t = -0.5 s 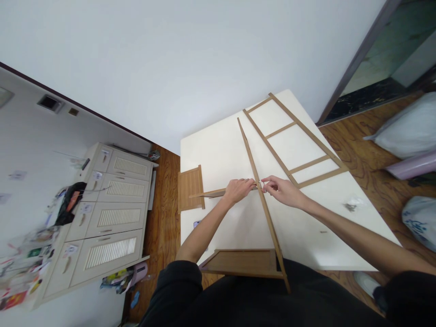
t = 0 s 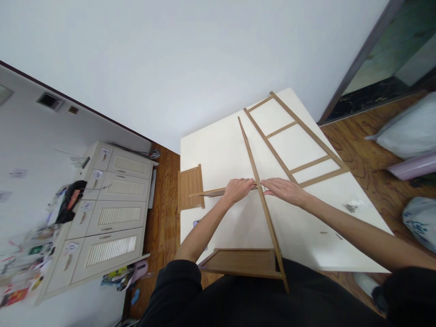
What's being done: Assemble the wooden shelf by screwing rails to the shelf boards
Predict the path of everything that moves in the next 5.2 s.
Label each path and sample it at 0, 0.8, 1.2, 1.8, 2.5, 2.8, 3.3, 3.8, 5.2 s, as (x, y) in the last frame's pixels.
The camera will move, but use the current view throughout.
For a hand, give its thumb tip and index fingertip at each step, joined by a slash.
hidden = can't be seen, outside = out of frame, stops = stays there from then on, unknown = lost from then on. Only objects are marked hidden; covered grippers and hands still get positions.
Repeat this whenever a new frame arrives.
small metal hex key: (264, 187) (262, 181) (261, 180) (261, 180) (264, 181) (264, 181) (264, 182) (284, 181) hidden
right hand: (266, 193)/(258, 184) (259, 171)/(261, 182) (257, 168)/(261, 182) (258, 170)/(261, 182) (263, 171)/(265, 180) (261, 176)/(263, 181) (263, 176)/(260, 178) (278, 177)/(274, 174) (325, 207)/(321, 207)

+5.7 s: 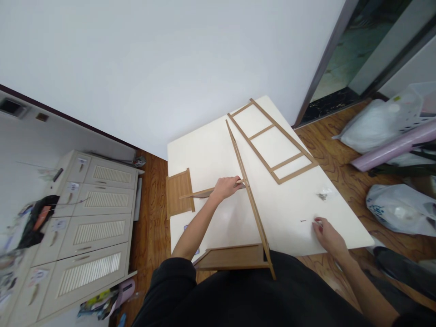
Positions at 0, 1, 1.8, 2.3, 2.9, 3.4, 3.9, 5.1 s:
wooden side frame with attached shelf boards: (251, 196) (251, 196) (242, 191) (188, 146) (199, 194) (211, 217) (211, 214) (200, 220)
left hand: (241, 185)/(238, 182) (239, 185)/(241, 175) (228, 173)/(233, 169) (167, 168)/(151, 166) (177, 198)/(188, 197) (204, 202)/(207, 208) (205, 204)/(207, 203) (191, 218)/(187, 208)
right hand: (315, 222)/(314, 220) (317, 220)/(318, 220) (278, 194)/(270, 198) (255, 146)/(270, 154) (202, 207)/(218, 207) (213, 233)/(217, 237) (214, 231)/(220, 234) (207, 228)/(219, 224)

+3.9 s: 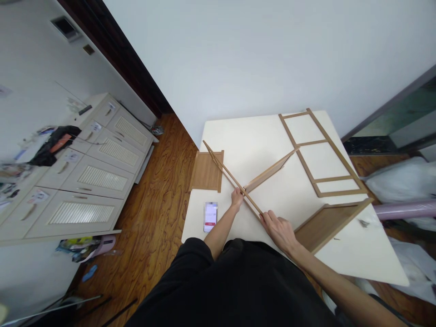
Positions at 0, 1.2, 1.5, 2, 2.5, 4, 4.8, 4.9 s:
wooden side frame with attached shelf boards: (253, 200) (265, 199) (264, 183) (269, 182) (276, 188) (277, 185) stops
left hand: (241, 190)/(243, 190) (252, 194)/(245, 184) (259, 186)/(248, 180) (276, 182)/(266, 182) (279, 186)/(271, 177) (274, 182)/(274, 180) stops
right hand: (264, 216)/(267, 221) (280, 207)/(289, 209) (282, 178)/(289, 177) (283, 166)/(286, 165) (298, 170)/(290, 166) (287, 182)/(281, 184) stops

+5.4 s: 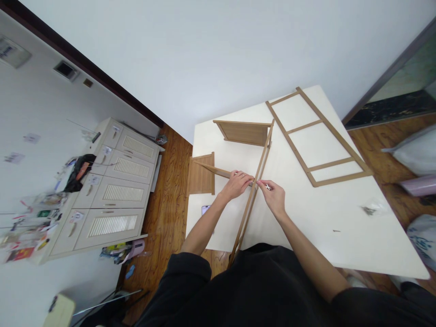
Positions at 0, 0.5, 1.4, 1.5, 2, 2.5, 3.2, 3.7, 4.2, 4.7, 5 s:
left hand: (251, 181)/(252, 180) (251, 183)/(258, 178) (255, 182)/(257, 177) (255, 182)/(259, 178) (258, 186)/(260, 178) (256, 183)/(258, 179) stops
right hand: (258, 181)/(258, 182) (259, 182)/(257, 180) (259, 184)/(259, 186) (260, 186)/(260, 187) (267, 186)/(268, 191) (264, 185)/(263, 189) (263, 185)/(262, 188) (263, 182)/(260, 186) (273, 184)/(270, 187) (272, 184)/(269, 185) (277, 179)/(276, 184)

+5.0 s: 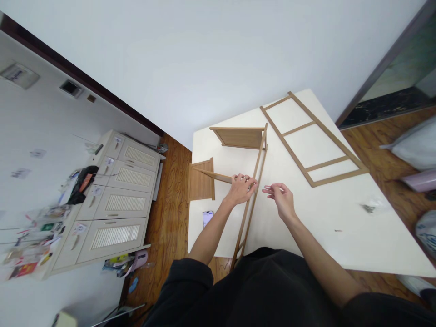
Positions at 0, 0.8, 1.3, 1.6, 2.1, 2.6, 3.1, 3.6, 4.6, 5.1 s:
small metal hex key: (267, 187) (260, 188) stops
right hand: (273, 181)/(273, 186) (259, 187)/(258, 187) (259, 188)/(256, 188) (256, 184)/(261, 186) (259, 196)/(258, 188) (258, 178)/(260, 186) (261, 181)/(263, 179) (257, 187)/(258, 193) (257, 188)/(257, 189) (257, 179)/(258, 186)

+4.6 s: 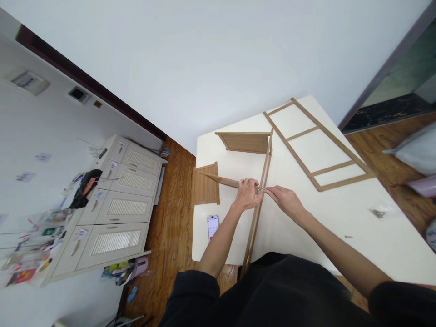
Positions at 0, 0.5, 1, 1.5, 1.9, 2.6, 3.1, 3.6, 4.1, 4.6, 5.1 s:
small metal hex key: (264, 190) (265, 191) (266, 191) (268, 191) (275, 190) (268, 193) (268, 191) (268, 192) (271, 194) (266, 194) (264, 193)
right hand: (265, 192)/(265, 194) (264, 184)/(265, 191) (264, 191)/(268, 198) (270, 185)/(266, 195) (271, 188)/(271, 198) (270, 194)/(267, 196) (269, 191)/(267, 193) (268, 192)/(265, 192) (268, 192)/(264, 192) (265, 189)/(266, 194) (264, 191)/(264, 192)

